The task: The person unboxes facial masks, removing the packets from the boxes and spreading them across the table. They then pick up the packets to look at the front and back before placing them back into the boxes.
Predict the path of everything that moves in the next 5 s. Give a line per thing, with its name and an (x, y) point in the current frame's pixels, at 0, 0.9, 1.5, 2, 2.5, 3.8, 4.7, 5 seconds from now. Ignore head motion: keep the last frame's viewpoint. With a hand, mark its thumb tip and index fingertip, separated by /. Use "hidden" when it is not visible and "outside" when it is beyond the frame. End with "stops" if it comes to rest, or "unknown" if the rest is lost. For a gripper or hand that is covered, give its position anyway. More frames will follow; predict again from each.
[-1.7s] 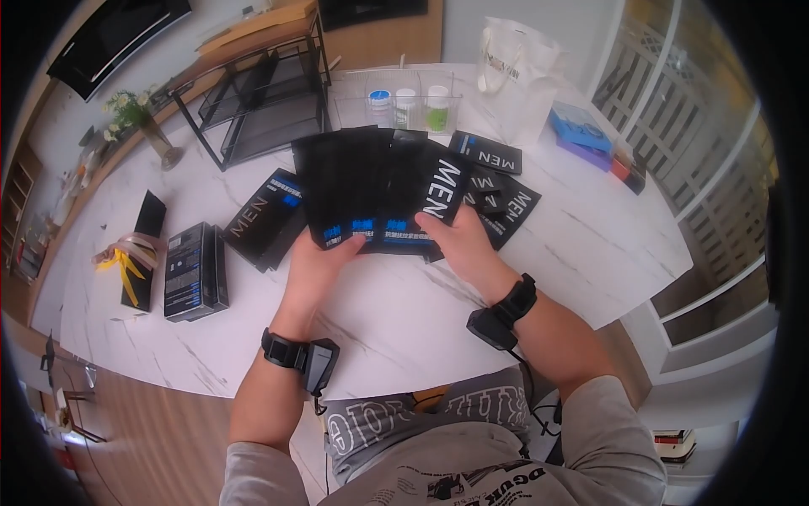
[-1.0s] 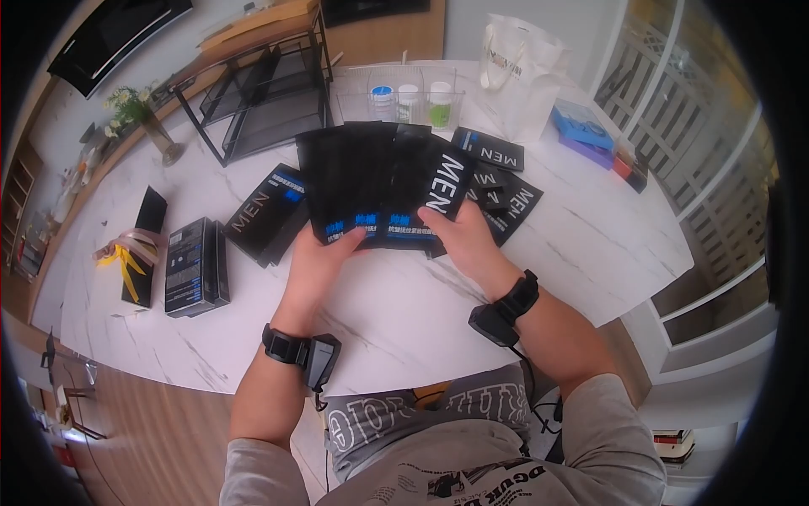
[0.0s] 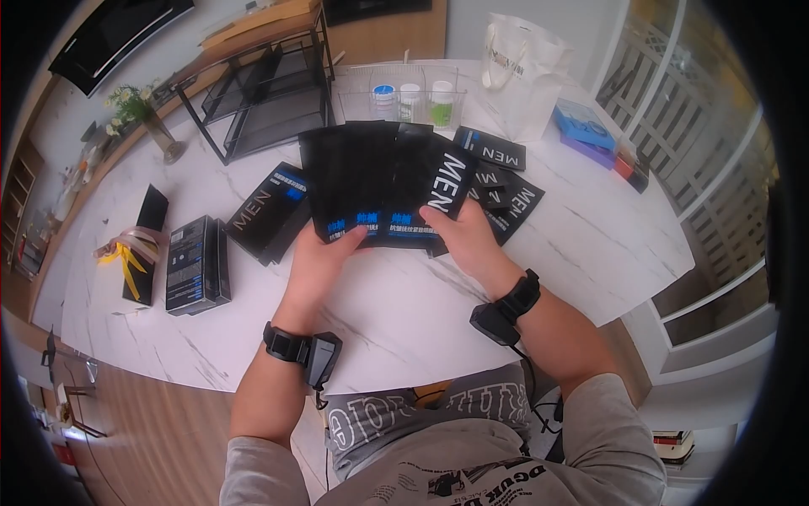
bunch of black MEN mask packets: (384, 183) (384, 179) (384, 179) (384, 181) (383, 181) (412, 184) (384, 199) (384, 199)
left hand: (358, 227)/(359, 214) (361, 231)/(357, 212) (357, 231)/(357, 213) (357, 233)/(361, 215) (355, 228)/(363, 210) (371, 234)/(355, 199) (370, 240)/(376, 225) (370, 241)/(376, 226)

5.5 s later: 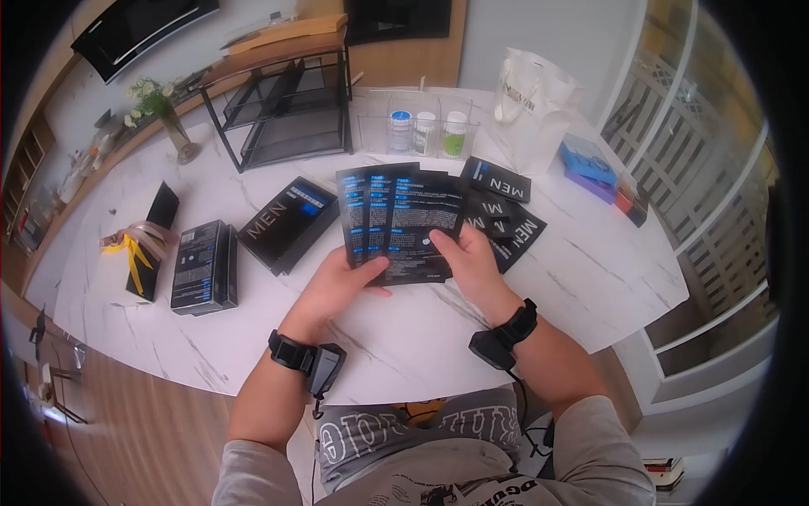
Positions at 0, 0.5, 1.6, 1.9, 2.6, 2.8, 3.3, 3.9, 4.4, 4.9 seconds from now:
bunch of black MEN mask packets: (402, 224) (404, 229) (407, 228) (408, 227) (396, 251) (395, 250) (398, 259) stops
left hand: (383, 259)/(390, 249) (387, 265)/(396, 253) (386, 256)/(395, 249) (386, 259)/(395, 251) (357, 232)/(386, 246) (339, 220)/(377, 241) stops
right hand: (434, 233)/(424, 223) (429, 240)/(419, 227) (430, 240)/(421, 228) (427, 239)/(418, 229) (424, 242)/(415, 221) (431, 239)/(422, 210) (437, 228)/(410, 242) unknown

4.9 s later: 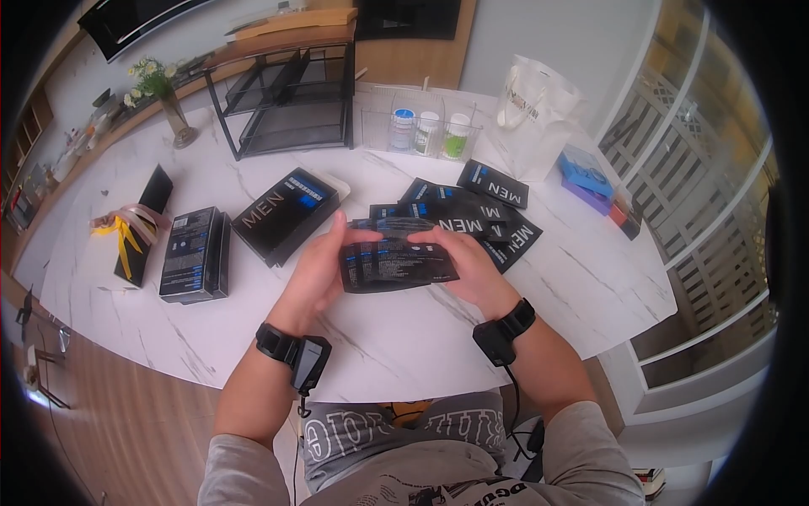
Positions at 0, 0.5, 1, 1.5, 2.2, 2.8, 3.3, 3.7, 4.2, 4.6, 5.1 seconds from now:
bunch of black MEN mask packets: (397, 256) (396, 253) (392, 242) (384, 207) (409, 218) (402, 221) (402, 221) (404, 214) (404, 210) (406, 215) (397, 250)
left hand: (335, 211)/(379, 239) (333, 211)/(378, 235) (374, 249)/(379, 236) (415, 285)/(404, 227) (374, 240)/(376, 220) (383, 254)/(394, 248) (386, 263)/(397, 250) (383, 263)/(391, 247) (381, 259)/(384, 244) (385, 265)/(390, 255) (382, 263)/(379, 233)

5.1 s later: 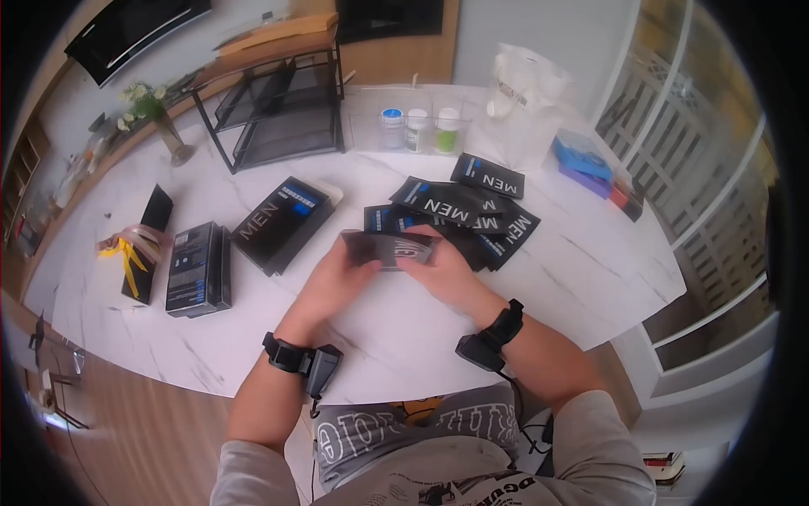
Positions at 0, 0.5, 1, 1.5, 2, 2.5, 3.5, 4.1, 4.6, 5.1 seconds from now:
bunch of black MEN mask packets: (389, 250) (394, 242) (377, 274) (415, 231) (431, 213) (466, 189) (452, 193) (426, 203) hidden hidden
open black MEN mask box: (281, 220) (281, 220) (281, 220) (287, 217) (307, 188) (344, 223) (383, 238) (381, 234) (367, 220) (279, 221)
left hand: (376, 265)/(371, 235) (374, 274)/(377, 239) (359, 300)/(375, 268) (293, 248)/(262, 196) (299, 256)/(280, 168) (330, 281)/(338, 206) (365, 291)/(366, 224) (360, 287)/(359, 221) (349, 274)/(341, 209) (277, 252)/(262, 219)
right hand: (403, 257)/(400, 238) (401, 261)/(397, 253) (392, 297)/(399, 291) (422, 237)/(420, 245) (439, 221)/(433, 230) (480, 192)/(470, 198) (450, 209)/(441, 213) (435, 223)/(435, 212) (450, 212)/(442, 206) (452, 221)/(455, 211)

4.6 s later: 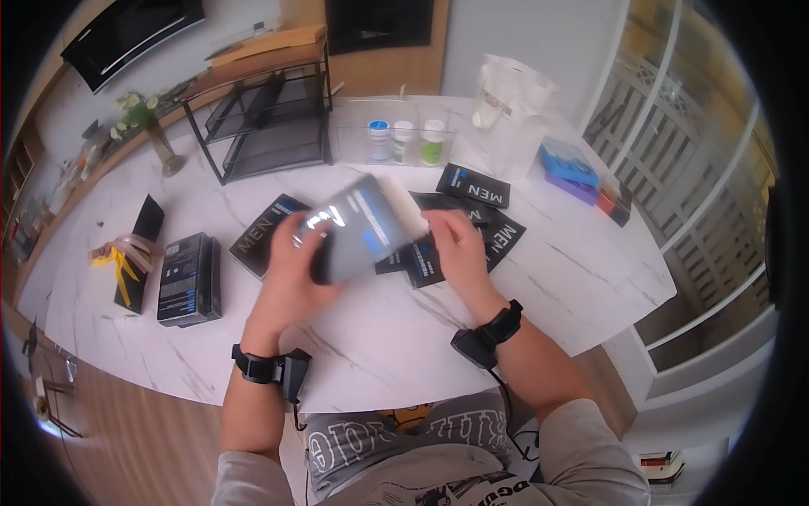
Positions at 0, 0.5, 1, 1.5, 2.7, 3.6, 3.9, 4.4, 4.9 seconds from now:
open black MEN mask box: (353, 231) (267, 233) stops
bunch of black MEN mask packets: (408, 259) (408, 259) (363, 269) (366, 242) (372, 218) (345, 212) (365, 231) (357, 219) (370, 212)
left hand: (335, 284)/(326, 221) (266, 263)/(251, 230) (306, 229)/(349, 249) (335, 257)/(344, 251) (343, 254)/(355, 247) (329, 253)/(334, 241) (329, 254)/(340, 243) (326, 248)/(335, 235) (333, 248)/(343, 234)
right hand: (434, 222)/(426, 216) (437, 231)/(440, 221) (422, 255)/(399, 247) (429, 242)/(441, 218) (427, 248)/(414, 225) (457, 212)/(449, 194) (425, 256)/(386, 254) (422, 252)/(392, 242) (404, 238)/(396, 233)

